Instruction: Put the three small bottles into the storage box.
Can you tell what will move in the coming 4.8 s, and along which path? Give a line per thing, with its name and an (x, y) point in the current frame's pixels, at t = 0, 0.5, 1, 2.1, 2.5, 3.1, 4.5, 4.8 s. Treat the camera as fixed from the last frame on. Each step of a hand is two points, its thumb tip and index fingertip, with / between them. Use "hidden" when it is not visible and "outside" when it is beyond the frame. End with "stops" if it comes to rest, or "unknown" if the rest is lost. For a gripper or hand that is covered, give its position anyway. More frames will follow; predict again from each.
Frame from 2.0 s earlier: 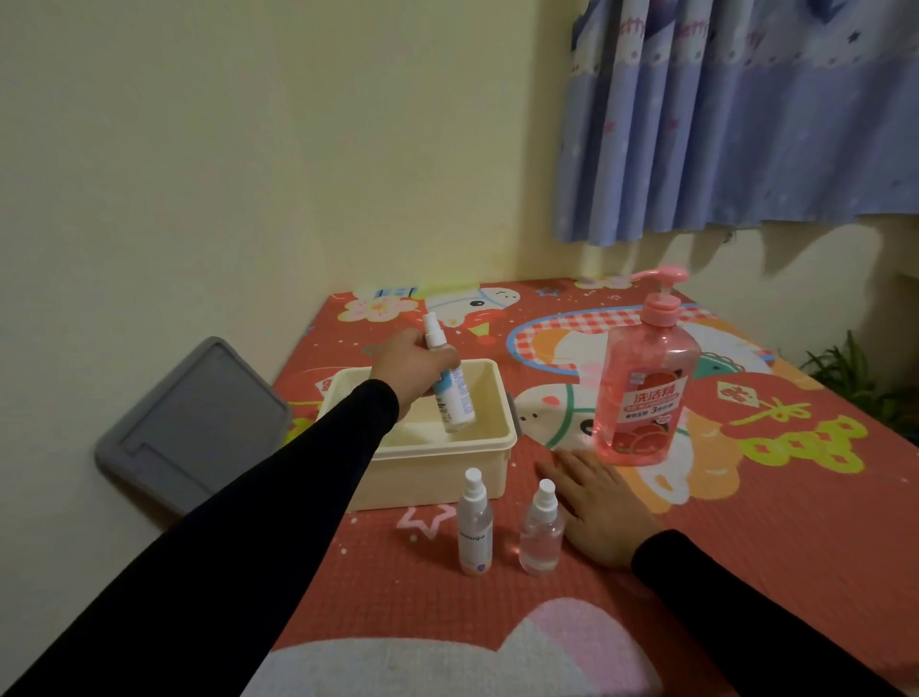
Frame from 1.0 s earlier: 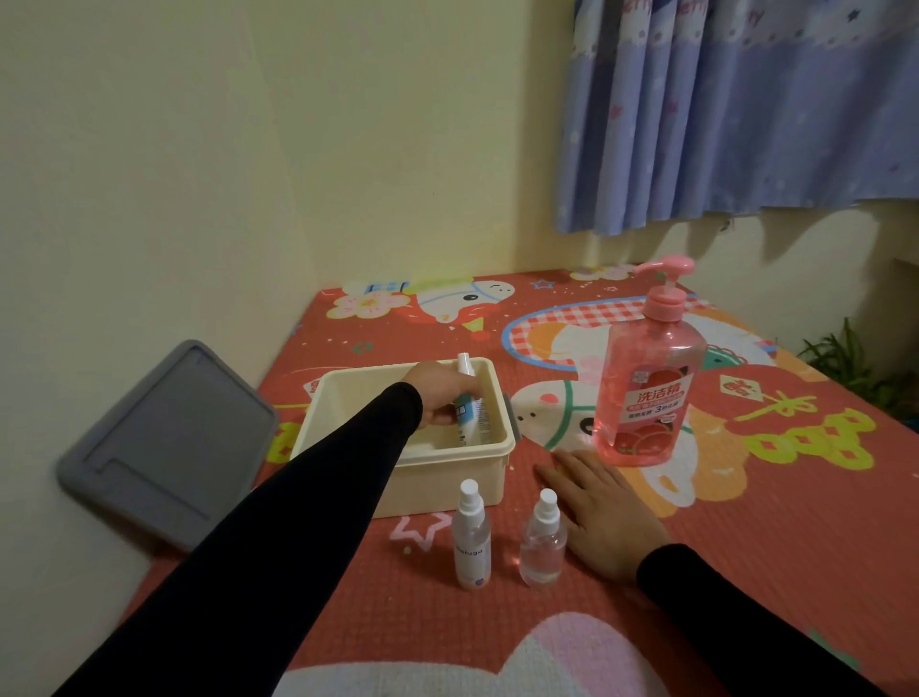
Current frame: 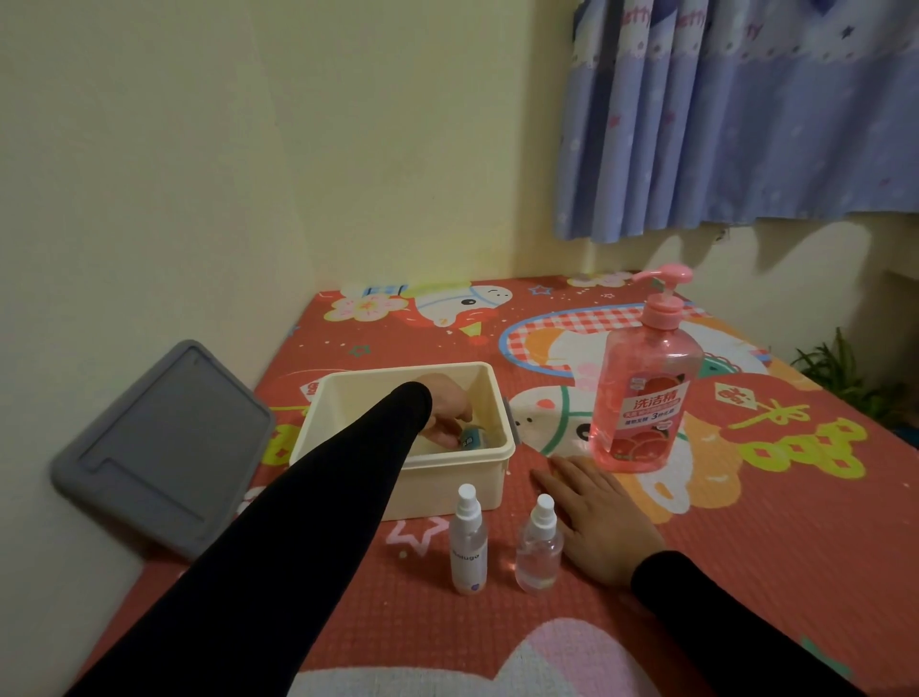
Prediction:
spray bottle with white label: (468, 546) (468, 546) (468, 546) (427, 394) (438, 416) (445, 432) stops
left hand: (462, 417)/(462, 420) (491, 370)/(494, 373) (515, 501)/(500, 445) (426, 348)/(421, 345) (438, 380)/(432, 378) (455, 404)/(442, 411) (568, 524)/(558, 490) (563, 532)/(547, 523)

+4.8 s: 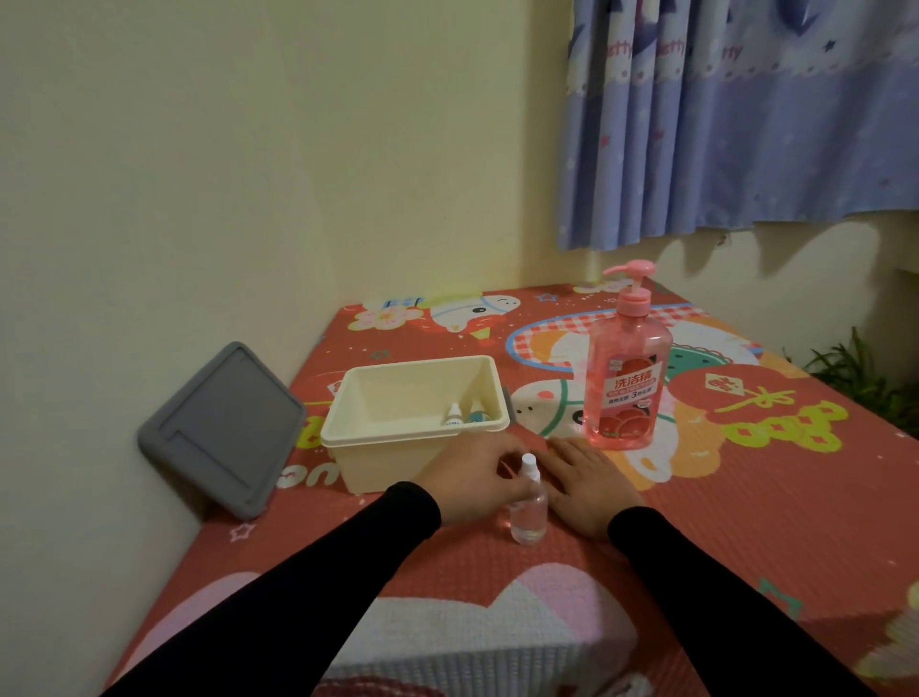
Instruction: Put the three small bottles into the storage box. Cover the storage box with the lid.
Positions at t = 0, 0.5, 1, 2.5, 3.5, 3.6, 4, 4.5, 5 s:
clear round spray bottle: (528, 506) (482, 399) (434, 375) (427, 419) stops
gray plastic lid: (224, 428) (224, 428) (224, 428) (224, 428) (224, 428) (226, 431) (232, 430) (239, 382) (379, 341)
left hand: (543, 482)/(531, 476) (475, 368)/(475, 358) (429, 345)/(425, 350) (426, 390)/(417, 395) (241, 454)/(225, 479) (232, 470)/(219, 508) (232, 484)/(229, 496) (233, 435)/(240, 432) (302, 378)/(316, 368)
right hand: (534, 476)/(532, 445) (531, 476)/(532, 443) (530, 475)/(532, 441) (525, 472)/(530, 440) (531, 477)/(533, 444) (531, 478)/(532, 445) (526, 482)/(530, 447) (523, 437)/(522, 412) (504, 338)/(506, 325)

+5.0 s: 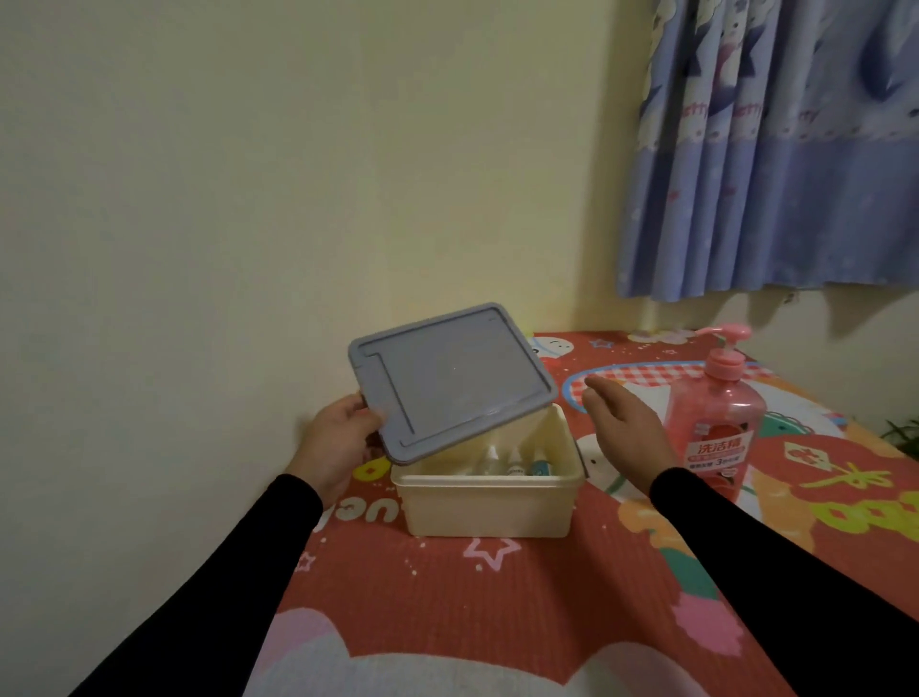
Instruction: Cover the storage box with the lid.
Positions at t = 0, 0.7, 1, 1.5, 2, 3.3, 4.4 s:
gray plastic lid: (452, 381) (485, 420) (486, 432) (488, 439) stops
left hand: (382, 414)/(396, 404) (407, 418)/(418, 390) (408, 437)/(428, 414) (410, 442)/(427, 423) (455, 426)/(440, 401) (429, 418)/(399, 433) (447, 497)/(426, 448)
right hand: (587, 391)/(585, 376) (565, 406)/(554, 397) (562, 406)/(552, 400) (560, 419)/(546, 426) (518, 426)/(532, 403) (531, 424)/(561, 448) (526, 506)/(549, 448)

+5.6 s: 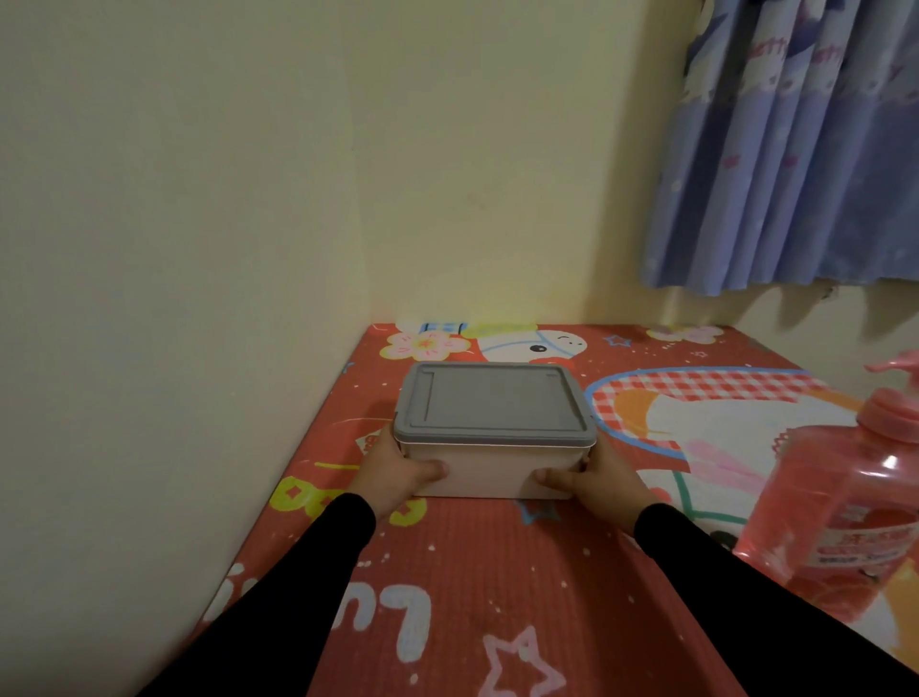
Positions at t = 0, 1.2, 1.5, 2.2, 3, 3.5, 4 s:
pink dish soap pump bottle: (839, 512) (839, 512) (839, 512) (844, 515) (681, 437) (641, 400) (636, 394)
left hand: (451, 471)/(430, 420) (506, 544)/(469, 491) (544, 567)/(500, 514) (548, 569)/(516, 521) (542, 565)/(513, 517) stops
right hand: (536, 474)/(555, 417) (609, 556)/(632, 500) (707, 599)/(721, 554) (774, 525)/(904, 500) (634, 449)/(711, 429) (592, 410)/(670, 395) (590, 402)/(670, 388)

